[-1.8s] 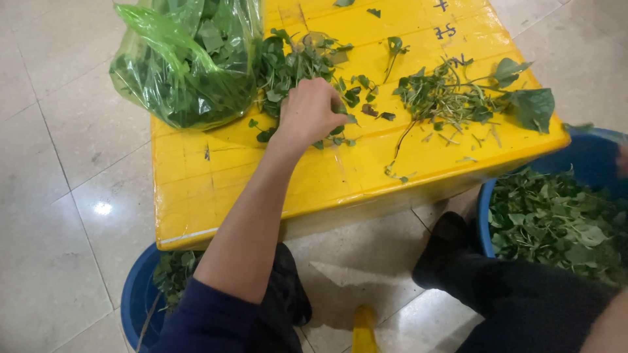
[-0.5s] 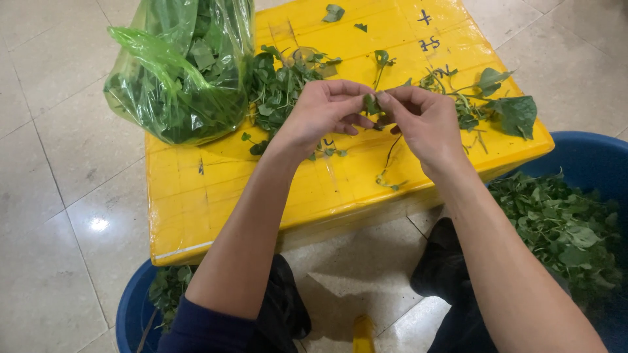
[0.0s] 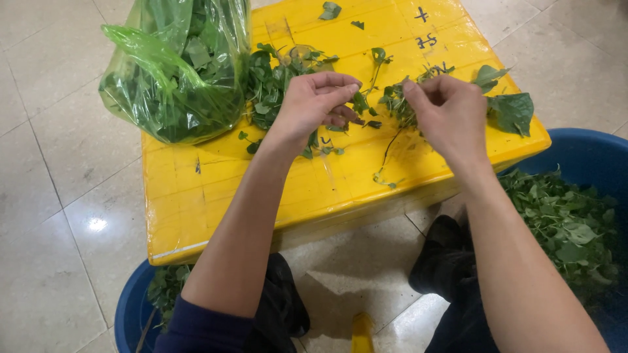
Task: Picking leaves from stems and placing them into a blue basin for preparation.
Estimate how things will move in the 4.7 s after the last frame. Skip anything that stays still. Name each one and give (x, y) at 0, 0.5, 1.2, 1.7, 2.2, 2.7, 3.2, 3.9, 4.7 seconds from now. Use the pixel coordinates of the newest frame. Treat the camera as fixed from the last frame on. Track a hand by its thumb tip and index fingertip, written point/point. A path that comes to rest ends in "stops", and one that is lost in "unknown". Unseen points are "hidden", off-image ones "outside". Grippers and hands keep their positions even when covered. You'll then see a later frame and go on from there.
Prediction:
small leafy sprig: (359, 101) (383, 105) (376, 118) hidden hidden hidden hidden hidden hidden
thin stem with leaves: hidden hidden hidden hidden hidden (336, 114) (339, 59) (374, 105) (380, 110)
left hand: (354, 88)/(355, 83) (378, 98)/(375, 92) (382, 97)/(380, 98) (393, 136)/(391, 136) (321, 113)/(333, 107) (327, 115)/(333, 115) (336, 53)/(333, 47) (362, 88)/(358, 83) (380, 84)/(382, 85)
right hand: (408, 89)/(410, 94) (385, 96)/(382, 90) (382, 108)/(376, 109) (429, 80)/(425, 90) (366, 115)/(363, 109) (413, 108)/(414, 99) (399, 79)/(402, 63) (398, 72)/(390, 82) (380, 90)/(369, 98)

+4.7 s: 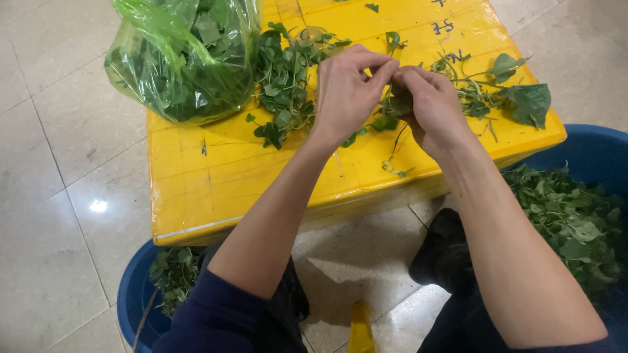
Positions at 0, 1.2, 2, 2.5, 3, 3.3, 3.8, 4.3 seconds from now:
handful of green leaves: hidden (377, 114) (403, 90) (404, 84) (388, 96) (388, 98) (358, 108) (383, 84)
left hand: (398, 66)/(399, 67) (335, 122)/(340, 130) (367, 76)/(367, 78) (350, 78)/(349, 63) (333, 106)/(338, 106) (335, 102)/(337, 118) (307, 114)/(318, 103) (306, 136)/(305, 136)
right hand: (397, 73)/(384, 80) (367, 128)/(368, 118) (369, 107)/(377, 88) (386, 76)/(382, 91) (371, 97)/(386, 123) (370, 104)/(383, 126) (343, 112)/(351, 115) (359, 96)/(366, 93)

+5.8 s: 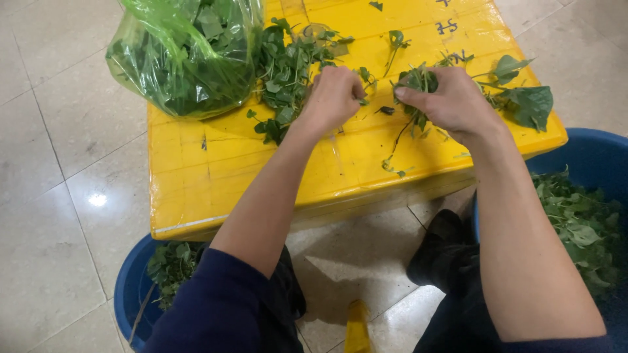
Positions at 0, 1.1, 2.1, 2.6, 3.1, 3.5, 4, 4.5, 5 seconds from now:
branching leafy sprig: hidden hidden (363, 104) (361, 102) (371, 147) (371, 117) (400, 90) hidden hidden
left hand: (349, 95)/(361, 102) (332, 44)/(292, 6) (361, 80)/(355, 74) (360, 58)/(363, 61) (361, 177)/(330, 164) (362, 116)/(367, 123) (401, 80)/(396, 90) (417, 73)/(411, 86) (374, 87)/(385, 100)
right hand: (396, 92)/(405, 95) (582, 102)/(584, 108) (392, 90)/(386, 83) (369, 84)/(366, 78) (440, 87)/(446, 65) (374, 117)/(370, 109) (404, 84)/(394, 105) (449, 76)/(436, 84) (454, 69)/(441, 74)

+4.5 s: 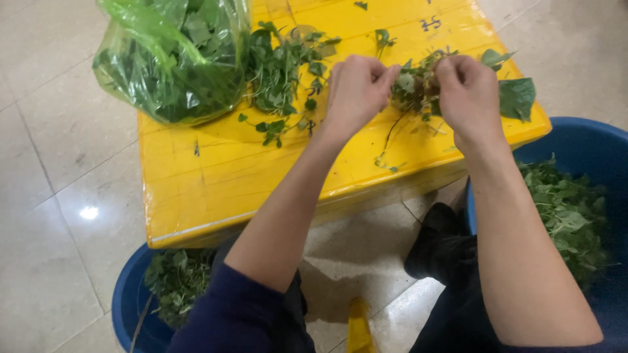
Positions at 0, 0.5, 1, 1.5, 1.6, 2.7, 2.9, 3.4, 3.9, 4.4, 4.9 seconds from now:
thin leafy sprig: hidden (366, 113) (370, 101) (386, 99) (386, 96) hidden hidden hidden hidden hidden hidden
small leafy stem: hidden hidden hidden hidden hidden (360, 109) (374, 106) (373, 103) hidden hidden hidden
handful of green leaves: hidden hidden (406, 83) (412, 84) (409, 83) (434, 97) (407, 107) (408, 104) (446, 78) (361, 112) (376, 104)
left hand: (402, 71)/(397, 84) (361, 86)/(373, 98) (384, 66)/(380, 73) (400, 59)/(393, 67) (399, 55)/(394, 65) (367, 98)/(366, 103) (380, 84)/(374, 87) (391, 77)/(386, 79) (405, 91)/(414, 105) (325, 115)/(324, 123) (357, 93)/(359, 102)
right hand: (433, 72)/(421, 81) (437, 65)/(425, 70) (381, 75)/(372, 80) (400, 70)/(401, 88) (397, 70)/(397, 88) (435, 59)/(429, 68) (395, 83)/(381, 94) (385, 87)/(372, 88) (448, 60)/(442, 75) (358, 120)/(347, 102) (367, 78)/(367, 90)

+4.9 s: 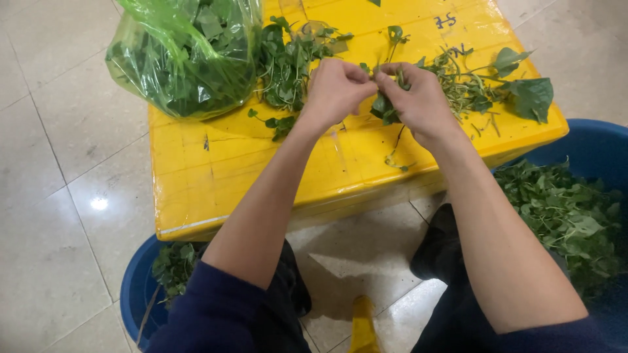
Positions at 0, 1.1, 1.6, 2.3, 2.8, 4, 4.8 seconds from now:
pile of leafy sprigs: (286, 65) (286, 65) (286, 65) (290, 53) (293, 58) (364, 65) (349, 63)
handful of green leaves: (389, 100) (416, 91) (409, 98) (472, 95) hidden hidden hidden
left hand: (370, 89)/(371, 98) (369, 73)/(367, 74) (392, 56)/(387, 60) (311, 67)/(312, 73) (303, 116)/(266, 117) (334, 94)/(333, 94) (358, 129)/(363, 125)
right hand: (380, 74)/(380, 86) (412, 63)/(399, 70) (396, 73)/(394, 88) (466, 70)/(455, 71) (589, 111)/(602, 102) (431, 115)/(426, 102) (407, 97)/(408, 91)

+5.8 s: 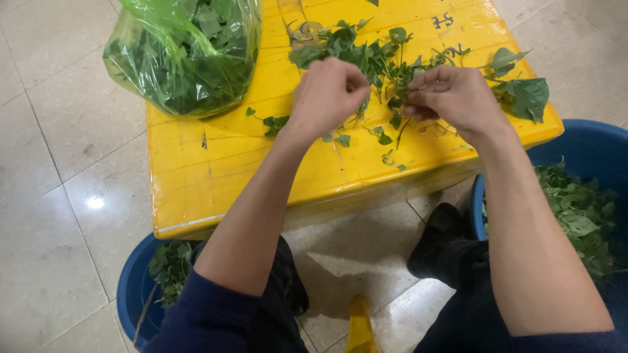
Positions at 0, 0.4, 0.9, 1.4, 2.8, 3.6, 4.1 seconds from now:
long leafy sprig: (361, 100) (335, 32) (333, 26) (344, 43) (384, 92) (422, 103) (519, 78)
left hand: (361, 94)/(369, 98) (330, 16)/(328, 8) outside (327, 8)/(333, 2) (398, 64)/(388, 70) (418, 73)/(411, 81) (427, 58)/(422, 44)
right hand: (410, 97)/(408, 90) (420, 95)/(400, 85) (419, 111)/(402, 116) (397, 117)/(400, 121) (396, 82)/(382, 80) (414, 74)/(409, 95) (533, 55)/(522, 55)

